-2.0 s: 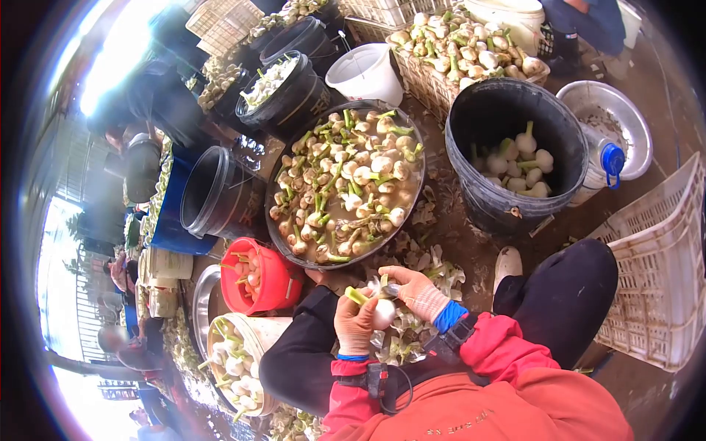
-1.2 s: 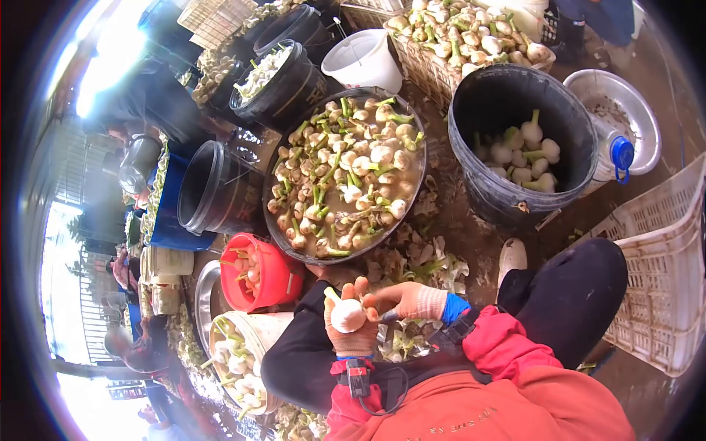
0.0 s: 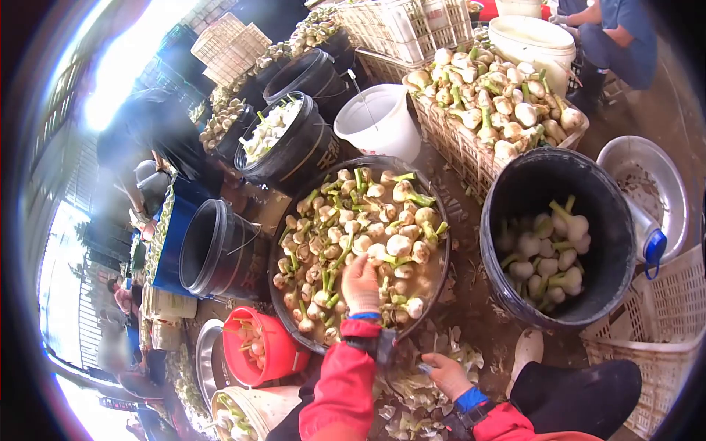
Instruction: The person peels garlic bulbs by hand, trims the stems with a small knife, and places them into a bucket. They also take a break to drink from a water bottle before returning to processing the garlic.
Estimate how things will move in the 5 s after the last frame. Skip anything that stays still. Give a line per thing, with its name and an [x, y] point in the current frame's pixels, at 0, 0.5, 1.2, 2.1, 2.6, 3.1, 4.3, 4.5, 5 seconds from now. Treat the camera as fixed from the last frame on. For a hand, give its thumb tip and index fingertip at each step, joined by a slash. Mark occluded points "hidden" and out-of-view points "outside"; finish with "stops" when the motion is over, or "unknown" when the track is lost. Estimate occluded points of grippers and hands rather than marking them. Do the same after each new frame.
small knife: [425, 367] [428, 361] [410, 386] [417, 394] [406, 397] [409, 396] [408, 394] [408, 394] [391, 414]
garlic bulb with green stem: hidden hidden [400, 397] [378, 400] [391, 408] [396, 410] [381, 397] [376, 409] [376, 410]
left hand: [374, 262]/[372, 251] [346, 285]/[340, 271] [414, 403]/[394, 380] [366, 400]/[386, 392] [393, 417]/[375, 382] [400, 420]/[384, 387] [390, 403]/[372, 384] [354, 402]/[373, 395] [365, 402]/[370, 391]
right hand: [423, 368]/[424, 357] [424, 359]/[427, 352] [406, 386]/[405, 367] [413, 393]/[402, 378] [399, 399]/[393, 381] [405, 398]/[397, 383] [393, 407]/[386, 396] [403, 392]/[397, 384] [396, 413]/[391, 389]

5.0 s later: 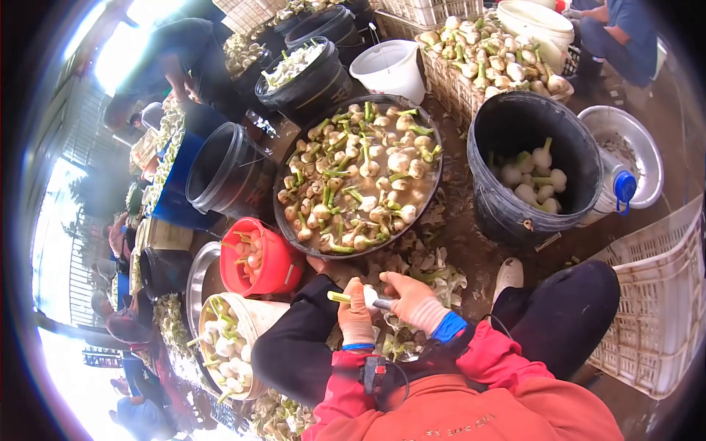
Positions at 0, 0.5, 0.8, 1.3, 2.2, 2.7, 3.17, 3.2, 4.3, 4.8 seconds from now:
small knife: [382, 303] [394, 295] hidden hidden [408, 289] [403, 281] [415, 288] [409, 288] [241, 282] [268, 269]
garlic bulb with green stem: [367, 298] [371, 297] [387, 299] [387, 299] [375, 298] [378, 295] [353, 291] [357, 286] [233, 385] [233, 385]
cream bucket of peeled garlic: [237, 344] [237, 344] [237, 344] [237, 344] [237, 344] [237, 344] [237, 344] [237, 344] [221, 357] [207, 354]
left hand: [359, 284]/[363, 280] [363, 284]/[365, 280] [378, 287]/[376, 280] [379, 289]/[377, 281] [364, 291]/[362, 276] [371, 293]/[369, 284] [336, 281]/[353, 270] [339, 275]/[358, 264] [237, 402]/[245, 397] [223, 394]/[224, 383]
right hand: [387, 302]/[384, 276] [398, 292]/[394, 272] [396, 298]/[388, 278] [398, 300]/[392, 279] [407, 293]/[402, 271] [402, 280]/[395, 259] [418, 286]/[406, 275] [417, 292]/[404, 281] [239, 285]/[238, 285] [266, 272]/[269, 272]

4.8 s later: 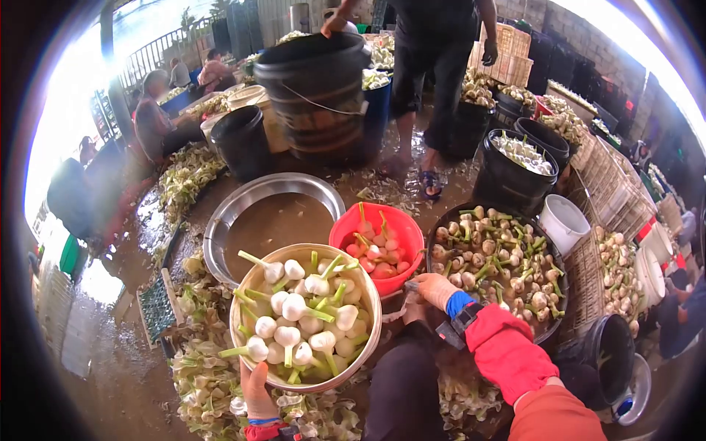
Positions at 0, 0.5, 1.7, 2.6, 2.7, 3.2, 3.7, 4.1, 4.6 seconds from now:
small knife: [411, 286] [417, 257] [491, 337] [481, 397] [477, 397] [469, 399] [482, 395] [496, 385] [510, 379]
cream bucket of peeled garlic: [307, 316] [313, 308] [325, 313] [370, 346] [395, 337] [359, 260] [586, 157] stops
left hand: [260, 366]/[255, 343] [263, 364]/[258, 345] [255, 380]/[266, 364] [237, 371]/[255, 361] [240, 356]/[256, 343] [133, 226]/[151, 209] [505, 275]/[498, 264] [526, 284]/[518, 275] [539, 309]/[538, 305]
right hand: [408, 287]/[406, 287] [413, 255]/[416, 258] [486, 337]/[485, 332] [484, 401]/[482, 397] [482, 404]/[479, 402] [474, 406]/[470, 407] [486, 397]/[479, 396] [499, 382]/[492, 385] [513, 376]/[511, 372]

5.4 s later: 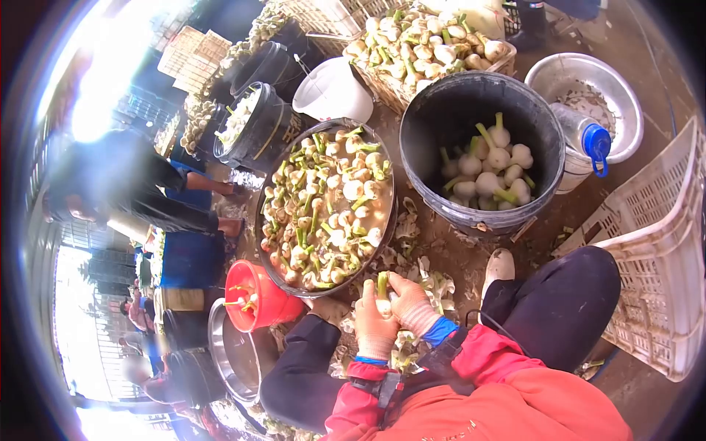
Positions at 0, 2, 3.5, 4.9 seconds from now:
small knife: hidden [381, 306] [387, 309] [390, 291]
garlic bulb with green stem: [383, 304] [364, 333] [336, 284] hidden
left hand: [398, 309]/[367, 283] [354, 325]/[358, 314] [324, 276]/[333, 273] [386, 304]/[366, 290]
right hand: [382, 297]/[380, 280] [382, 310]/[374, 296] [381, 309]/[383, 305] [385, 290]/[380, 273]

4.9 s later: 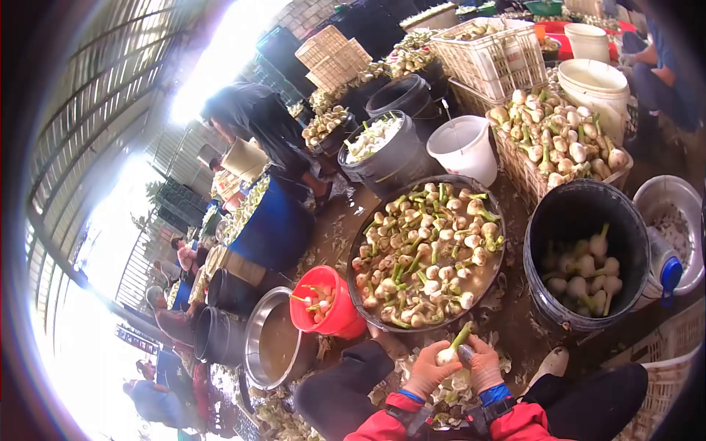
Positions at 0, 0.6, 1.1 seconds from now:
garlic bulb with thick green stem: [448, 355] [443, 356] [432, 350]
left hand: [460, 363]/[446, 344] [424, 350]/[442, 345] [415, 341]/[424, 340]

